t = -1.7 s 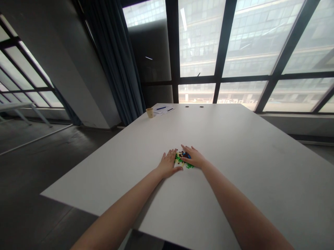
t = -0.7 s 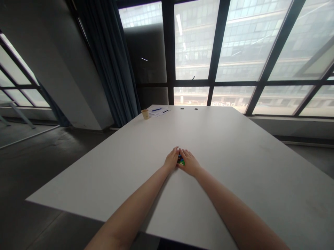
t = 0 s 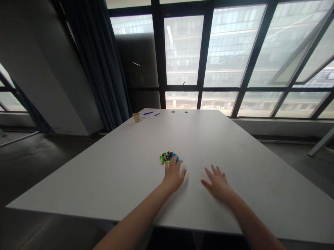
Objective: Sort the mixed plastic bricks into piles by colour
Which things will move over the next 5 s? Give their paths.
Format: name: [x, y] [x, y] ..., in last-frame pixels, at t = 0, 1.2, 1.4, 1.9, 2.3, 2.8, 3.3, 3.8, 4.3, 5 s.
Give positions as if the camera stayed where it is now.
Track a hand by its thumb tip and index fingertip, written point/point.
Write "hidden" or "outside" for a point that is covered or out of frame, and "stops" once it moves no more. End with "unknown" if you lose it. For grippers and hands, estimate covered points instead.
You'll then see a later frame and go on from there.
pile of mixed-colour plastic bricks: [169, 158] [169, 158] [170, 158] [177, 157] [179, 158] [176, 154] [174, 157] stops
left hand: [184, 171]/[182, 163] [185, 183]/[175, 163] [174, 167]/[164, 149] [180, 162]/[177, 149] [179, 156]/[181, 155] [182, 161]/[184, 161] [193, 155]/[193, 154] [197, 158]/[195, 157] [194, 156]/[194, 156] [186, 156]/[187, 158]
right hand: [201, 181]/[205, 169] [204, 199]/[207, 183] [203, 198]/[205, 182] [203, 198]/[204, 182] [208, 184]/[208, 175] [199, 158]/[198, 158] [201, 158]/[198, 156] [199, 157]/[196, 155] [198, 157]/[196, 157] [203, 155]/[201, 155]

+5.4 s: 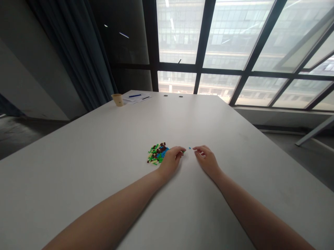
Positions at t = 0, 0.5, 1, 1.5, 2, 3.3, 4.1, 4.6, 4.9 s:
small green brick: [185, 153] [186, 155] [187, 158] [186, 163] [189, 156] [190, 160] stops
left hand: [182, 153]/[186, 152] [185, 156]/[185, 147] [188, 158]/[184, 142] [177, 152]/[181, 145] [189, 156]/[188, 156] [172, 152]/[174, 152] [171, 151]/[173, 151] [184, 154]/[184, 152] [185, 155]/[184, 149]
right hand: [197, 151]/[193, 150] [191, 157]/[188, 153] [189, 158]/[186, 157] [186, 164]/[184, 163] [190, 156]/[187, 156] [191, 161]/[189, 159] [192, 158]/[192, 159] stops

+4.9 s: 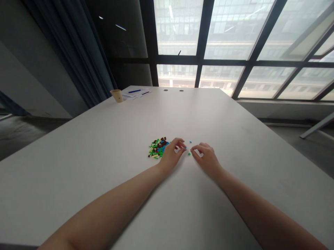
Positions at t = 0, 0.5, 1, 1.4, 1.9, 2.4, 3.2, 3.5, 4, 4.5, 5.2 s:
small blue brick: [185, 149] [187, 150] [194, 146] [192, 143] stops
small blue brick: hidden hidden hidden hidden hidden [185, 149] [185, 148] [185, 149] [188, 150] [193, 145] [188, 144]
left hand: [186, 149]/[185, 143] [187, 150]/[185, 147] [174, 147]/[175, 146] [171, 145]/[174, 145] [180, 148]/[182, 149] [184, 150]/[184, 143] [184, 149]/[185, 141] [185, 149]/[185, 141] [188, 151]/[188, 141] [178, 148]/[178, 148] [180, 147]/[186, 144]
right hand: [193, 150]/[191, 152] [189, 151]/[187, 150] [196, 146]/[195, 146] [196, 142]/[194, 143] [199, 146]/[195, 145] [195, 149]/[192, 148] [194, 149]/[191, 149] [194, 149]/[191, 150] [190, 151]/[187, 149] [195, 145]/[193, 146] [198, 143]/[195, 143]

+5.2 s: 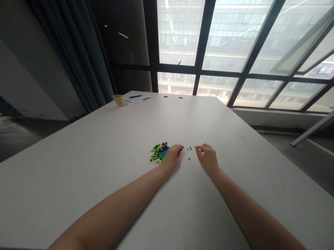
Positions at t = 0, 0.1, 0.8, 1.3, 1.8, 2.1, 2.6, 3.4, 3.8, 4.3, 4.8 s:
small blue brick: hidden hidden [185, 153] [186, 153] [188, 151] [192, 152] [191, 152] [191, 152] [192, 152] [190, 150] [190, 150]
left hand: [180, 152]/[185, 150] [181, 152]/[185, 148] [184, 152]/[183, 144] [185, 153]/[183, 143] [184, 152]/[185, 143] [175, 152]/[180, 144] [172, 149]/[176, 147] [172, 153]/[173, 151] [171, 153]/[173, 152] [169, 150]/[171, 149] [173, 152]/[175, 154]
right hand: [197, 149]/[194, 148] [197, 149]/[193, 148] [193, 152]/[189, 151] [188, 153]/[185, 151] [190, 151]/[188, 151] [193, 151]/[191, 150] [195, 152]/[192, 150] [199, 158]/[191, 153] [199, 160]/[192, 155] [199, 154]/[194, 152] [203, 148]/[197, 147]

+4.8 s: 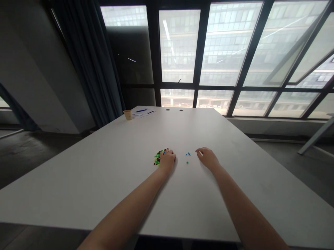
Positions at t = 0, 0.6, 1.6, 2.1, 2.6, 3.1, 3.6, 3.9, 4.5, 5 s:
small blue brick: hidden [183, 158] [191, 154] stops
small blue brick: hidden hidden hidden hidden hidden [184, 164] [184, 178] [184, 189] [186, 166] [186, 165]
left hand: [174, 157]/[175, 159] [184, 158]/[183, 159] [169, 161]/[170, 158] [167, 159]/[170, 160] [167, 157]/[171, 157] [184, 162]/[181, 158] [184, 200]/[185, 190] [183, 190]/[182, 190] [186, 166]/[188, 167] [186, 165]/[188, 167]
right hand: [199, 153]/[195, 152] [190, 158]/[186, 156] [193, 155]/[193, 153] [200, 155]/[199, 153] [198, 155]/[196, 154] [187, 162]/[183, 160] [193, 159]/[189, 158] [192, 161]/[188, 161] [193, 157]/[191, 158] [187, 166]/[185, 164]

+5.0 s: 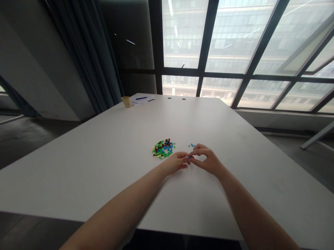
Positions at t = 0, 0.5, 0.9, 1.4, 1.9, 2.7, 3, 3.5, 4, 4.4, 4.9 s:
small blue brick: [190, 158] [200, 148] [195, 144] stops
small blue brick: hidden hidden hidden [172, 146] [189, 153] [194, 148] [190, 146] stops
left hand: [191, 157]/[192, 160] [171, 153]/[171, 151] [169, 151]/[171, 152] [171, 150]/[174, 150] [189, 155]/[188, 153] [175, 149]/[177, 147] [173, 149]/[174, 148] [173, 151]/[174, 151] [171, 152]/[170, 151] [169, 152]/[170, 152] [177, 148]/[181, 149]
right hand: [191, 158]/[188, 156] [202, 148]/[201, 148] [197, 143]/[196, 143] [204, 148]/[202, 146] [194, 153]/[190, 149] [196, 149]/[193, 148] [193, 146]/[191, 145] [206, 148]/[204, 147] [205, 149]/[201, 147] stops

